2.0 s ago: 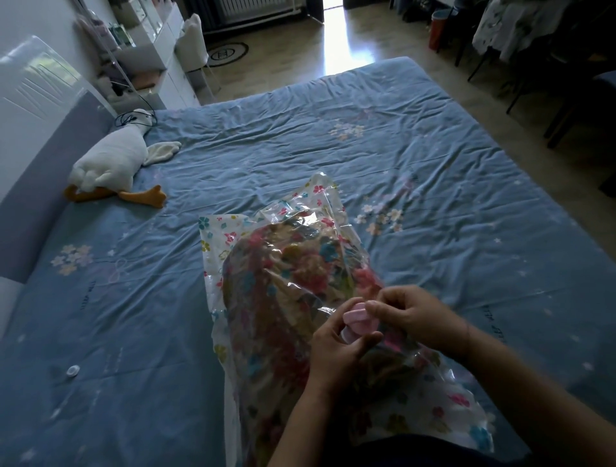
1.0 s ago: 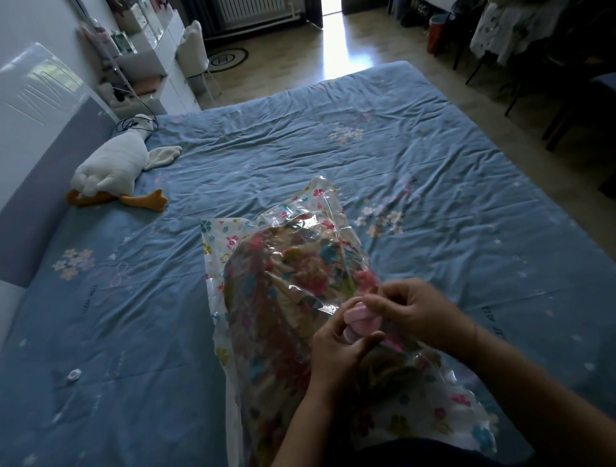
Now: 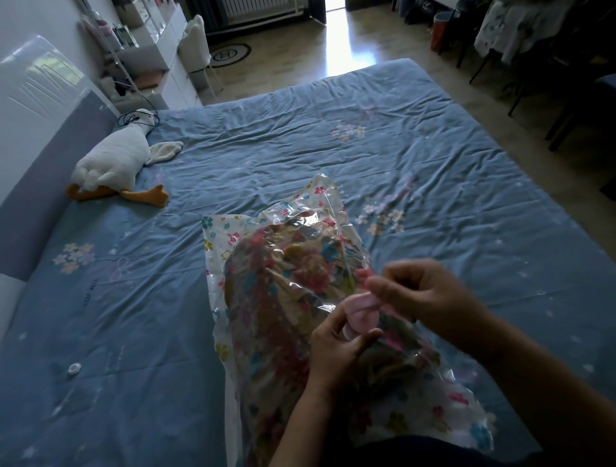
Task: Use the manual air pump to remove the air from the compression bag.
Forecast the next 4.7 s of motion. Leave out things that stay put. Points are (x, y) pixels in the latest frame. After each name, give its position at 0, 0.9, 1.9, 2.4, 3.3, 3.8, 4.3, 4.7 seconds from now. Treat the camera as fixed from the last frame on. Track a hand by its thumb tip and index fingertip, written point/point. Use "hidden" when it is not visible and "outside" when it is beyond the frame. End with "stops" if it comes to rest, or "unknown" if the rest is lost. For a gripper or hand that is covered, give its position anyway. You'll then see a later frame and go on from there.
right hand: (366, 286)/(395, 309) (359, 295)/(387, 314) (362, 273)/(397, 299) (367, 262)/(397, 290) (363, 261)/(394, 291) (362, 261)/(396, 289) (367, 246)/(409, 284) (359, 279)/(396, 304)

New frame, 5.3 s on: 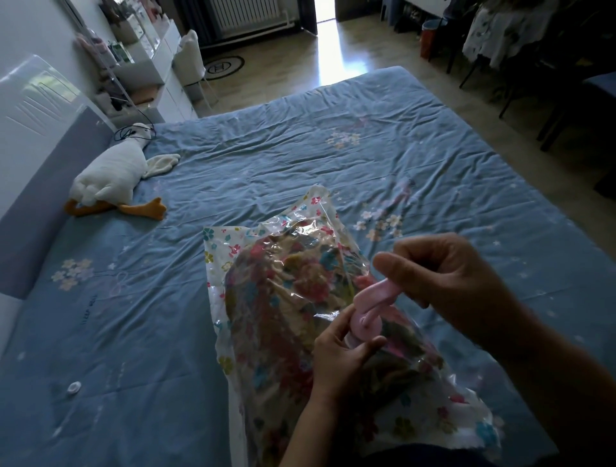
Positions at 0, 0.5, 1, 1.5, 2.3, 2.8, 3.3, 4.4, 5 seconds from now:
pink manual air pump: (368, 318) (367, 320) (369, 318) (369, 319) (362, 327) (364, 325) (365, 320) (361, 328) (367, 340)
left hand: (387, 336)/(363, 305) (381, 340)/(362, 309) (384, 340)/(362, 307) (383, 339)/(363, 306) (378, 341)/(361, 316) (381, 340)/(362, 312) (382, 338)/(361, 307) (379, 341)/(362, 314) (383, 354)/(368, 322)
right hand: (380, 256)/(413, 289) (387, 274)/(410, 297) (393, 274)/(412, 294) (383, 277)/(408, 300) (357, 304)/(393, 314) (371, 289)/(404, 310) (384, 279)/(414, 304) (361, 304)/(387, 321) (361, 334)/(390, 345)

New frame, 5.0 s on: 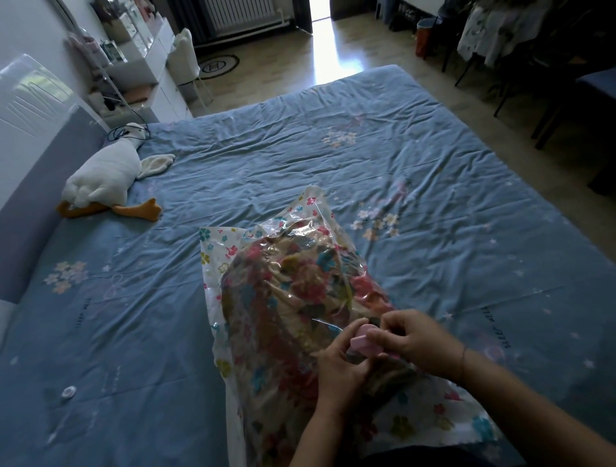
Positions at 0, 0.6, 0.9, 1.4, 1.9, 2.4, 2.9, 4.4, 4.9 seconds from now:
pink manual air pump: (365, 342) (360, 325) (361, 334) (362, 336) (361, 336) (360, 330) (359, 328) stops
left hand: (381, 355)/(366, 323) (376, 339)/(362, 315) (379, 347)/(367, 318) (379, 349)/(367, 320) (378, 347)/(365, 319) (376, 344)/(362, 316) (374, 342)/(359, 315) (379, 336)/(362, 307) (377, 337)/(362, 312)
right hand: (358, 336)/(388, 346) (365, 300)/(391, 319) (356, 316)/(383, 332) (355, 320)/(381, 334) (354, 317)/(381, 334) (359, 315)/(380, 331) (355, 310)/(382, 326) (373, 279)/(400, 302) (372, 286)/(401, 305)

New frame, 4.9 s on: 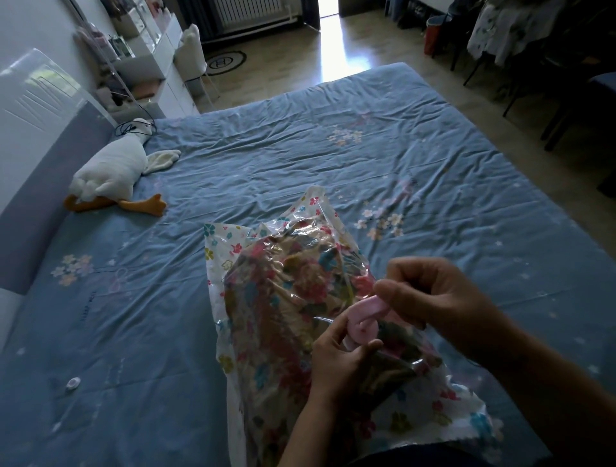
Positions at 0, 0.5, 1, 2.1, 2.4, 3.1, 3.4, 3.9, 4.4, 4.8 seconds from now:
pink manual air pump: (363, 324) (364, 327) (363, 328) (367, 325) (360, 331) (367, 328) (362, 332) (361, 333) (360, 333) (364, 338)
left hand: (379, 338)/(365, 312) (379, 341)/(362, 314) (380, 340)/(364, 316) (381, 343)/(365, 313) (377, 339)/(363, 314) (381, 345)/(365, 314) (379, 343)/(365, 314) (380, 343)/(366, 314) (379, 345)/(366, 316) (382, 350)/(378, 324)
right hand: (375, 287)/(404, 307) (381, 292)/(409, 312) (374, 298)/(404, 316) (379, 290)/(409, 309) (357, 316)/(388, 324) (372, 291)/(408, 306) (355, 311)/(389, 321) (354, 317)/(390, 326) (358, 318)/(387, 327) (360, 331)/(385, 341)

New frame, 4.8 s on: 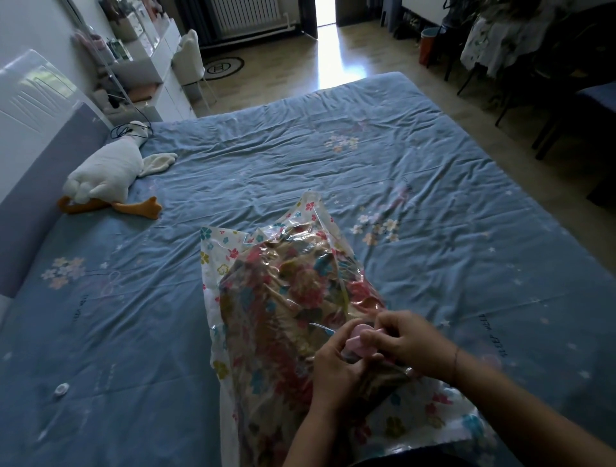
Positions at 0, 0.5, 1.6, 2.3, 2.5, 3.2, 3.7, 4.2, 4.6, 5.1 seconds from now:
pink manual air pump: (360, 342) (357, 341) (355, 329) (358, 332) (356, 335) (361, 327) stops
left hand: (378, 354)/(374, 328) (377, 349)/(370, 321) (374, 345)/(362, 319) stops
right hand: (357, 336)/(381, 345) (356, 331)/(380, 340) (364, 306)/(386, 324) (364, 308)/(388, 324) (355, 321)/(381, 336) (370, 291)/(396, 309) (367, 290)/(394, 307) (364, 297)/(392, 314) (368, 291)/(400, 311) (371, 289)/(401, 307)

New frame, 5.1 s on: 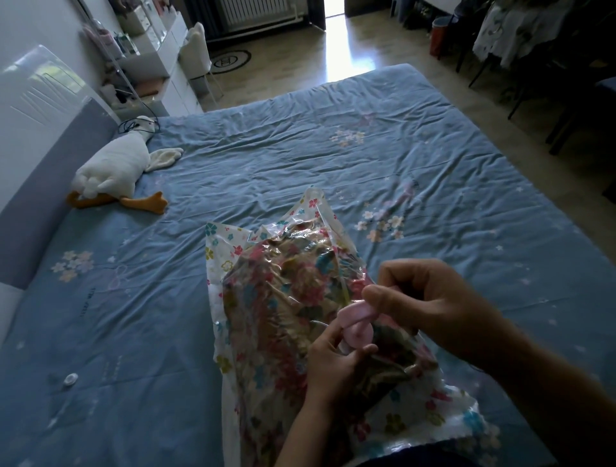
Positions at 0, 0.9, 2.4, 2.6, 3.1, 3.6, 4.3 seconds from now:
pink manual air pump: (357, 327) (360, 341) (382, 360) (386, 358) (398, 360) (284, 383) outside
left hand: (374, 343)/(359, 315) (379, 355)/(371, 320) (383, 347)/(394, 370) (390, 353)/(396, 366) (403, 353)/(412, 363) (287, 382)/(301, 385) outside
right hand: (367, 291)/(397, 309) (358, 326)/(374, 329) (391, 380)/(398, 362) (404, 359)/(411, 361) (419, 364)/(420, 359) (300, 416)/(304, 402) outside

